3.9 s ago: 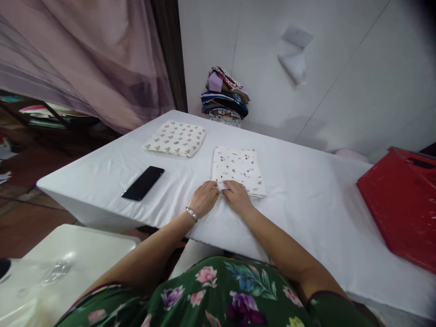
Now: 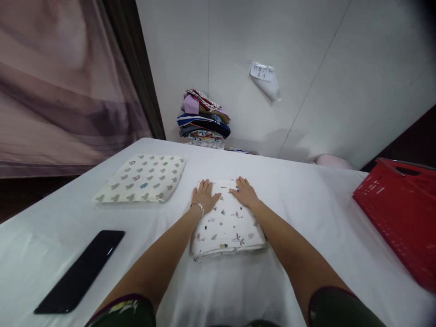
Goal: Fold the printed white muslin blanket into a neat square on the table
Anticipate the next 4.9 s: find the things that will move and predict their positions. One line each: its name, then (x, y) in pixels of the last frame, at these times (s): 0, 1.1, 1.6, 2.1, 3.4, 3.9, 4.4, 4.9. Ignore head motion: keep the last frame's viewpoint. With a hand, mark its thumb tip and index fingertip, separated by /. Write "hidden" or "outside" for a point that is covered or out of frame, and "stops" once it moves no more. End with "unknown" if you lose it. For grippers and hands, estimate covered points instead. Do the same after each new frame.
left hand: (219, 193)/(212, 183) (200, 220)/(192, 207) (244, 249)/(245, 242) (246, 247)/(246, 241) (248, 249)/(249, 240) (247, 242)/(243, 242) (248, 246)/(245, 241) (244, 239)/(241, 236)
right hand: (231, 189)/(236, 179) (255, 242)/(252, 233) (258, 244)/(255, 245) (255, 247)/(254, 249) (257, 245)/(256, 249) (258, 241)/(258, 248) (255, 244)/(260, 251) (252, 245)/(256, 257)

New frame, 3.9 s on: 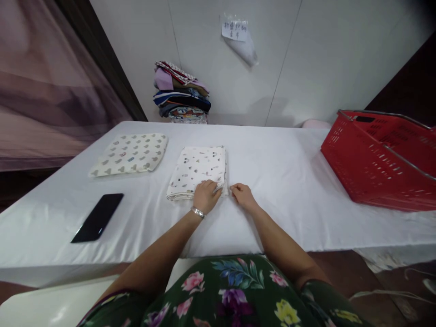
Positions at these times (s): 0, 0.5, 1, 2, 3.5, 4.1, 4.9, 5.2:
left hand: (220, 190)/(218, 190) (220, 191)/(219, 189) (217, 187)/(215, 185) (220, 195)/(221, 193) (185, 191)/(187, 182) (193, 191)/(190, 181) (198, 173)/(192, 164) (199, 164)/(194, 158)
right hand: (230, 188)/(230, 193) (226, 190)/(230, 194) (224, 191)/(228, 199) (224, 186)/(227, 183) (223, 195)/(230, 178) (201, 187)/(201, 171) (206, 163)/(215, 154) (205, 162)/(215, 154)

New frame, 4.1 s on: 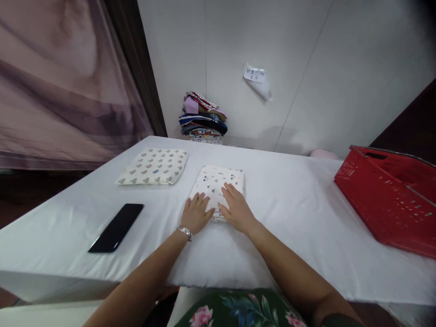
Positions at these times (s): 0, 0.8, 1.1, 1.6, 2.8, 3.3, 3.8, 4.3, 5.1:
left hand: (212, 209)/(209, 198) (217, 190)/(210, 181) (218, 182)/(212, 176) (218, 174)/(212, 168) (243, 212)/(237, 209) (238, 208)/(236, 209) (245, 218)/(240, 213) (241, 218)/(241, 215) (243, 225)/(243, 217)
right hand: (224, 206)/(224, 189) (224, 182)/(233, 174) (224, 181)/(232, 173) (225, 175)/(232, 169) (245, 204)/(244, 206) (243, 204)/(244, 208) (243, 205)/(245, 211) (238, 179)/(241, 183) (239, 184)/(248, 177)

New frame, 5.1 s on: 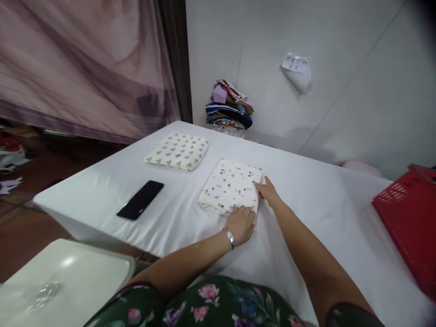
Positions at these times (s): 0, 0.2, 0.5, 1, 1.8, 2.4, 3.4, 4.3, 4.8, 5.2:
left hand: (253, 226)/(254, 218) (250, 233)/(257, 219) (211, 213)/(215, 203) (203, 206)/(202, 198) (201, 204)/(203, 199) (204, 203)/(205, 196) (199, 201)/(200, 200) (213, 213)/(217, 197) (222, 202)/(223, 189) (230, 190)/(228, 177)
right hand: (255, 183)/(266, 177) (252, 198)/(262, 184) (254, 216)/(252, 204) (245, 221)/(238, 209) (245, 221)/(238, 210) (247, 217)/(241, 208) (244, 221)/(238, 212) (245, 223)/(236, 214) (228, 222)/(233, 202) (235, 184)/(240, 173)

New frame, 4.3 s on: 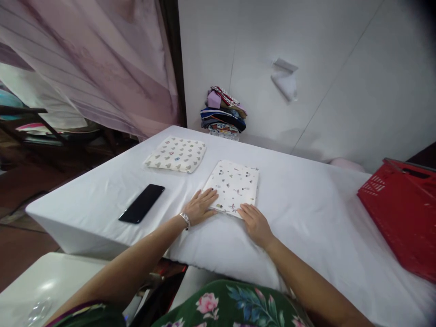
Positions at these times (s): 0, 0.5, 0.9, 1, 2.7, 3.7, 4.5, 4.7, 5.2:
left hand: (216, 212)/(219, 196) (223, 201)/(223, 189) (230, 189)/(228, 178) (230, 189)/(227, 178) unknown
right hand: (246, 219)/(237, 211) (230, 219)/(234, 200) (234, 183)/(239, 173) (238, 177)/(245, 170) (253, 209)/(251, 213) (249, 216)/(251, 219) stops

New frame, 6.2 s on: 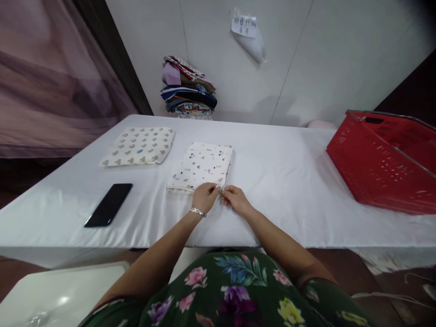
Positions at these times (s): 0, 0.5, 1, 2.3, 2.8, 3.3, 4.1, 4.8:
left hand: (218, 187)/(218, 190) (217, 187)/(217, 189) (219, 189)/(219, 190) (217, 194)/(219, 190) (216, 197)/(221, 194) (218, 196)/(222, 195) (201, 171)/(198, 164) (206, 152)/(203, 145)
right hand: (222, 192)/(224, 194) (222, 193)/(223, 195) (220, 192)/(222, 196) (225, 171)/(227, 176) (225, 150)/(227, 152) (226, 148)/(227, 148) (208, 162)/(214, 153) (206, 160)/(214, 151)

